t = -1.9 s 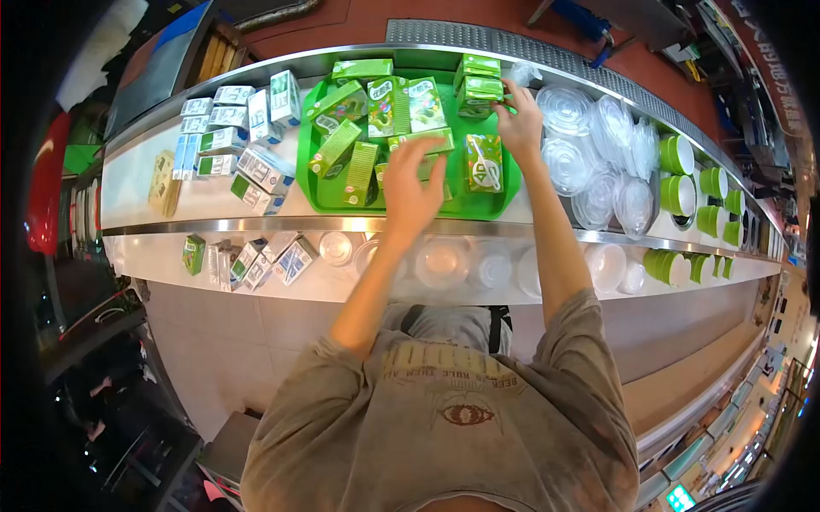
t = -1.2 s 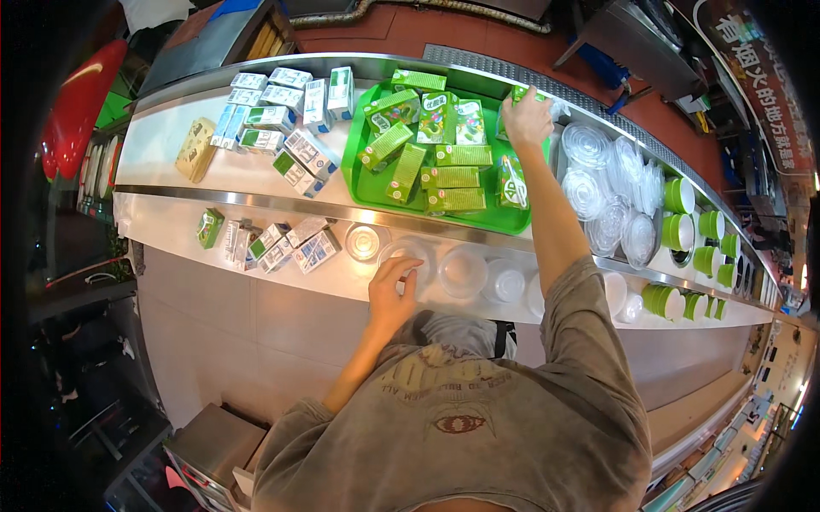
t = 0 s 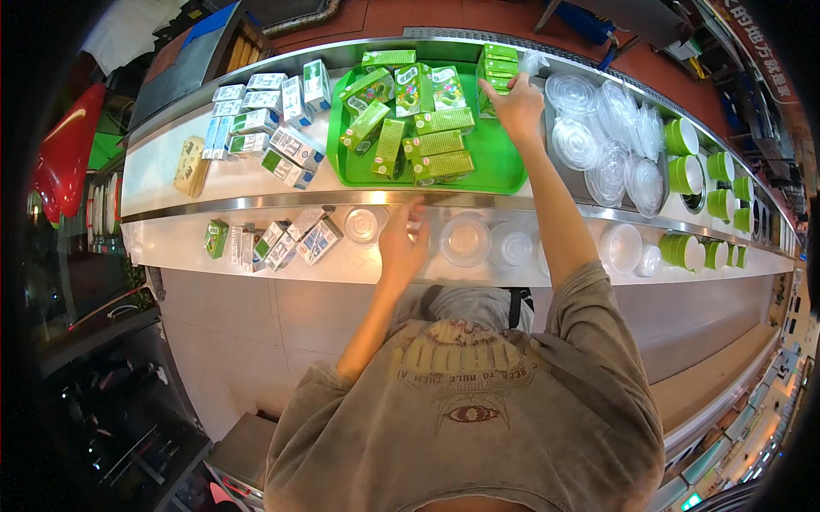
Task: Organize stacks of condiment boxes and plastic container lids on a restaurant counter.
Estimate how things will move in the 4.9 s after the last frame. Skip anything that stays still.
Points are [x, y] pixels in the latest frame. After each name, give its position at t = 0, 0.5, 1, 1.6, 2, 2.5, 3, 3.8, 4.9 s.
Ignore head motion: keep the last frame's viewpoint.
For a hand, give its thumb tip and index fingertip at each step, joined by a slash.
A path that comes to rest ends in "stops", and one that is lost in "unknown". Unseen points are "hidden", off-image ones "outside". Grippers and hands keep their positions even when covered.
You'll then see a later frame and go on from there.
green drink carton: [443, 120] [443, 120] [443, 120] [443, 120] [443, 120] [451, 137] [507, 160] [510, 152] [513, 162]
green drink carton: [433, 143] [435, 145] [479, 150] [507, 133] [509, 110] stops
green drink carton: [442, 165] [431, 170] [469, 173] [505, 157] [512, 134] stops
left hand: [427, 227]/[426, 202] [427, 189]/[397, 143] [455, 188]/[438, 142] [493, 174]/[471, 130] [458, 154]/[454, 122] [424, 155]/[424, 131] [495, 181]/[512, 154] [527, 167]/[482, 126] [386, 356]/[378, 351]
right hand: [483, 88]/[511, 81] [444, 189]/[427, 161] [466, 192]/[464, 155] [487, 179]/[509, 155] [495, 164]/[522, 141] [470, 267]/[471, 253] [477, 259]/[471, 252] [511, 265]/[504, 260] [514, 260]/[507, 254]

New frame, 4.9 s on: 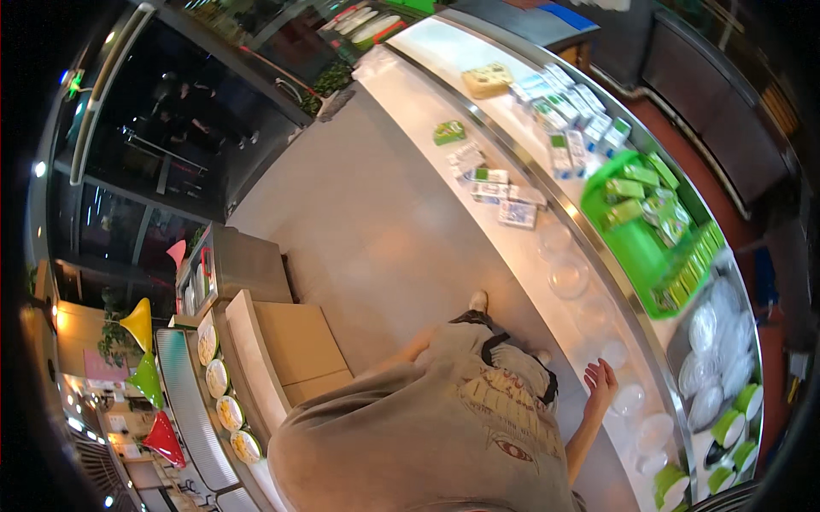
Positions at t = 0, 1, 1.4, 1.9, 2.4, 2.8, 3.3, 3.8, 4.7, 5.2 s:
green drink carton: [674, 223] [667, 232] [664, 236] [679, 241] [692, 209] [696, 215] [705, 218] stops
green drink carton: [659, 209] [659, 209] [659, 209] [659, 209] [659, 209] [659, 209] [663, 210] [693, 228] [686, 235] [690, 239]
left hand: [441, 330]/[440, 321] [445, 280]/[449, 281] [430, 293]/[429, 291] [449, 274]/[448, 272] [460, 270]/[456, 269] [456, 268]/[452, 265] [454, 264]/[451, 262] [448, 266]/[447, 263] [586, 261]/[581, 264] [671, 241]/[705, 219]
right hand: [604, 364]/[600, 358] [678, 224]/[688, 204] [662, 215]/[676, 190] [681, 225]/[693, 227] [687, 215]/[705, 213] [698, 217]/[708, 217] [653, 212]/[683, 199] [690, 234]/[698, 233] [683, 263]/[700, 288] [680, 266]/[700, 289]

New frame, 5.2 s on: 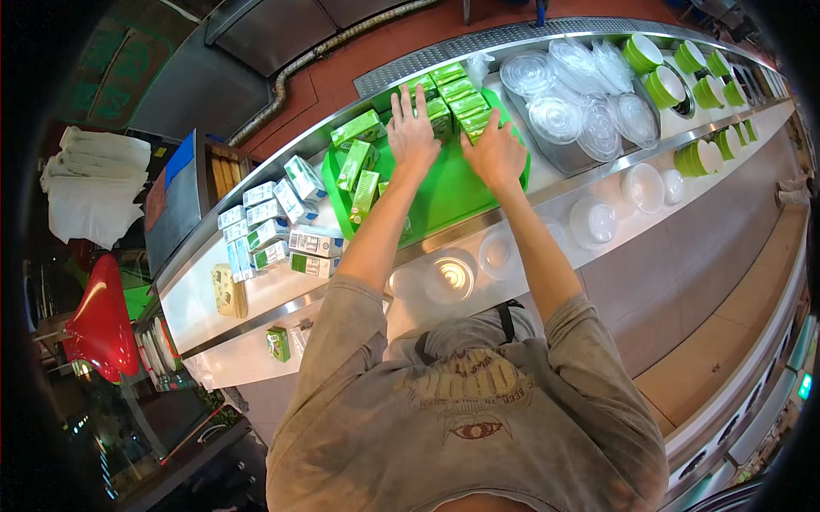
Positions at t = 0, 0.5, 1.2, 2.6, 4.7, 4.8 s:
green drink carton: [437, 113] [428, 102] [418, 107] stops
green drink carton: [392, 205] [392, 205] [394, 205] [428, 125] stops
green drink carton: [365, 195] [365, 195] [365, 195] [357, 208] [436, 145] [436, 145]
green drink carton: [355, 165] [355, 165] [355, 165] [355, 165] [373, 267] [372, 266]
green drink carton: [357, 129] [357, 129] [357, 129] [357, 129] [381, 121] [382, 120]
left hand: [434, 138]/[417, 86] [430, 125]/[408, 80] [420, 223]/[384, 212] [399, 182]/[374, 164] [398, 270]/[370, 256] [397, 273]/[369, 258]
right hand: [466, 138]/[500, 112] [465, 135]/[500, 107] [470, 130]/[505, 103] [472, 131]/[507, 106] [357, 137]/[346, 133] [358, 138]/[348, 134]

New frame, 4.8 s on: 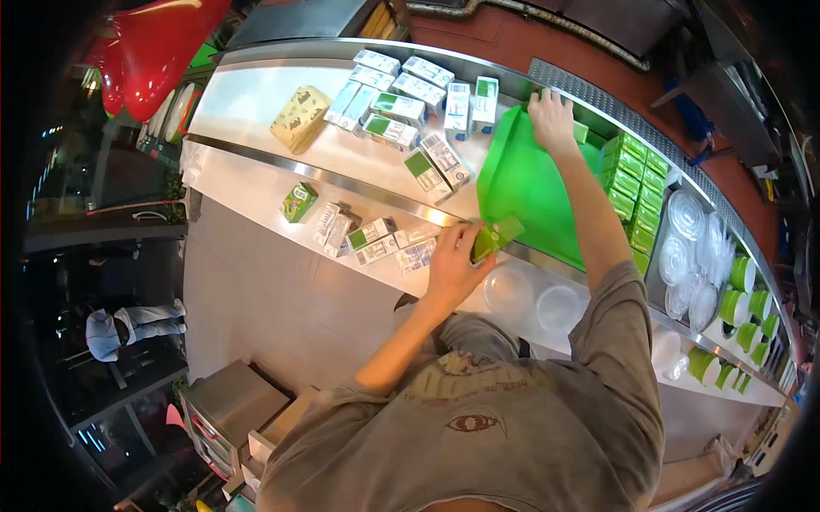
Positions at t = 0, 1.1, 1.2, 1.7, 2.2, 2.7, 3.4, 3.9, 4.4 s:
green drink carton: [495, 237] [595, 234] [598, 235] stops
green drink carton: [571, 128] [605, 215] stops
green drink carton: [299, 201] [299, 201] [299, 201] [299, 201] [299, 201] [303, 200] [291, 221] [523, 382] [625, 291]
left hand: [491, 253]/[484, 222] [579, 239]/[576, 214] [585, 244]/[582, 216] [441, 268]/[445, 251] [370, 388]/[373, 390] [365, 371]/[366, 370] [311, 329]/[313, 327] [316, 267]/[321, 263] [326, 354]/[327, 356]
right hand: [539, 118]/[534, 107] [595, 307]/[600, 299] [581, 310]/[585, 302] [490, 283]/[486, 276] [330, 247]/[328, 243] [311, 215]/[314, 181] [304, 238]/[315, 224] [530, 387]/[525, 388] [613, 292]/[624, 303]

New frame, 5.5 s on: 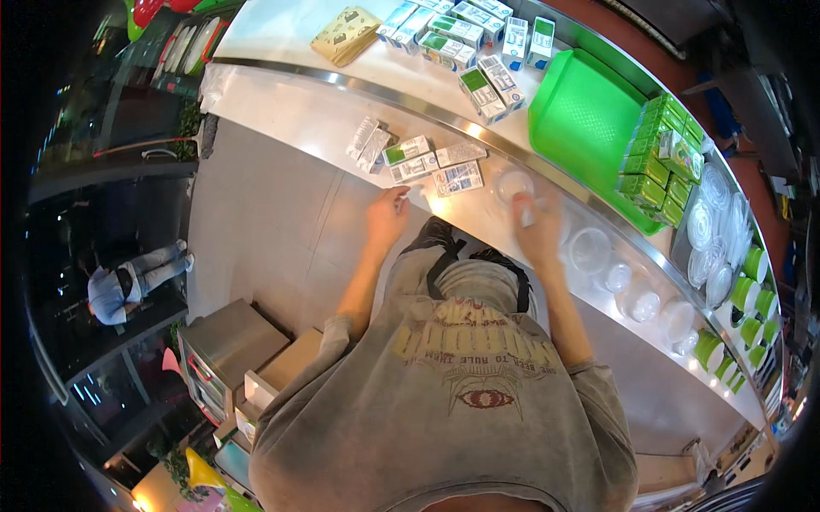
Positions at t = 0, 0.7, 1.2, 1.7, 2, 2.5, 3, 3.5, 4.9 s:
white and blue milk carton: [460, 154] [460, 154] [460, 154] [460, 154] [472, 154] [448, 152] [458, 152] [642, 102] [647, 94]
white and blue milk carton: [406, 151] [429, 150] [421, 146] [402, 150] [406, 152] [405, 150] [410, 152] [413, 153] [406, 150]
white and blue milk carton: [414, 168] [437, 169] [430, 164] [409, 173] [411, 173] [411, 171] [410, 174] stops
left hand: [408, 203]/[405, 190] [439, 186]/[444, 149] [430, 182]/[428, 153] [410, 186]/[406, 160] [418, 187]/[416, 141] [417, 184]/[413, 140] [404, 185]/[416, 145] [404, 185]/[420, 142] [399, 185]/[403, 150]
right hand: [516, 204]/[519, 195] [449, 208]/[451, 189] [452, 203]/[454, 187] [457, 188]/[459, 169] [462, 174]/[454, 152] [453, 170]/[462, 147] [475, 176]/[479, 147] [650, 110]/[654, 92] [511, 121]/[511, 98]

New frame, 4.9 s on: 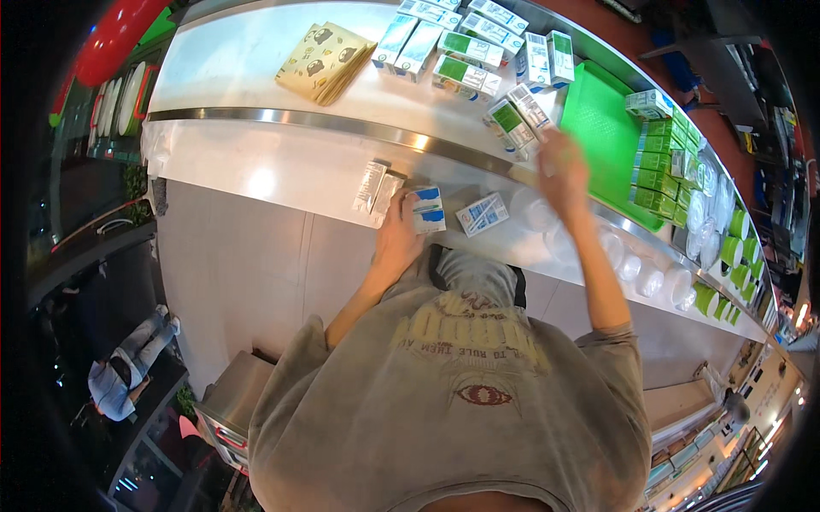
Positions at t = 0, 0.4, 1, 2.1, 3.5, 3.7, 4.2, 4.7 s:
white and blue milk carton: [427, 197] [417, 191] [541, 238] [637, 106] [611, 77] [618, 77] [635, 89] [635, 89]
white and blue milk carton: [429, 220] [422, 223] [478, 241] [585, 59] [608, 70] stops
left hand: [418, 230]/[418, 193] [412, 231]/[413, 209] [460, 247]/[469, 220] [579, 65]/[592, 48] [595, 93]/[608, 61] [553, 197]/[566, 180] [389, 223]/[353, 199] [399, 214]/[356, 183]
right hand: [538, 154]/[539, 131] [432, 209]/[416, 180] [550, 258]/[556, 231] [646, 124]/[652, 104] [625, 85]/[628, 74] [627, 87]/[632, 69] [505, 222]/[501, 205] [458, 230]/[469, 198]

